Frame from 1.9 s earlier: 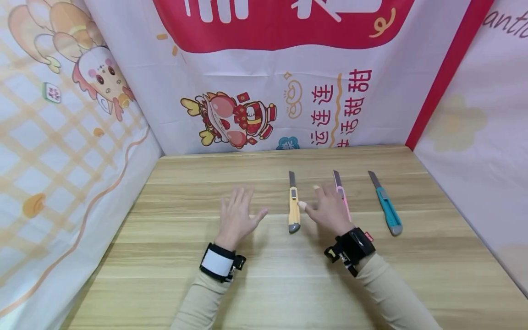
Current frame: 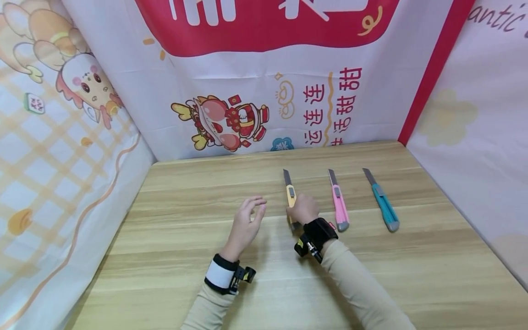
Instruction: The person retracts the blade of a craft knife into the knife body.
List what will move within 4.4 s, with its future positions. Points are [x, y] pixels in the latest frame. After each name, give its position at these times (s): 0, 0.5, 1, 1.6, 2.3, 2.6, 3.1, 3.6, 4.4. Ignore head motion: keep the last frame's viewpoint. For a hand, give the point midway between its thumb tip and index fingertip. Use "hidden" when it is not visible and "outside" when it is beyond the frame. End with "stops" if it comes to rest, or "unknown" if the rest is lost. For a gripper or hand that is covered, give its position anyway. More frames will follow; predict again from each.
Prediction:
yellow craft knife: [292, 203] [286, 192] [284, 189] [288, 192] [293, 202] [293, 204] stops
left hand: [263, 203] [275, 206] [283, 212] [289, 216] [291, 228] stops
right hand: [288, 210] [281, 205] [278, 200] [283, 186] [283, 184] [283, 186] [282, 190] stops

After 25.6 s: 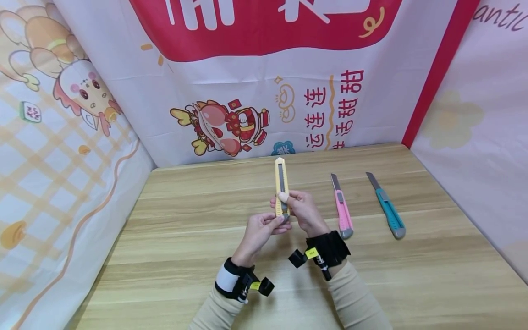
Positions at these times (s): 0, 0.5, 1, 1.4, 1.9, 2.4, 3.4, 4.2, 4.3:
yellow craft knife: [282, 190] [282, 189] [281, 189] [281, 189] [281, 189] [285, 191] [290, 199] [295, 212] [295, 212]
left hand: [282, 217] [281, 216] [280, 215] [280, 216] [280, 216] [283, 217] [288, 226] [277, 215] [274, 215]
right hand: [274, 194] [274, 193] [273, 194] [273, 194] [273, 195] [275, 196] [284, 202] [291, 215] [290, 215]

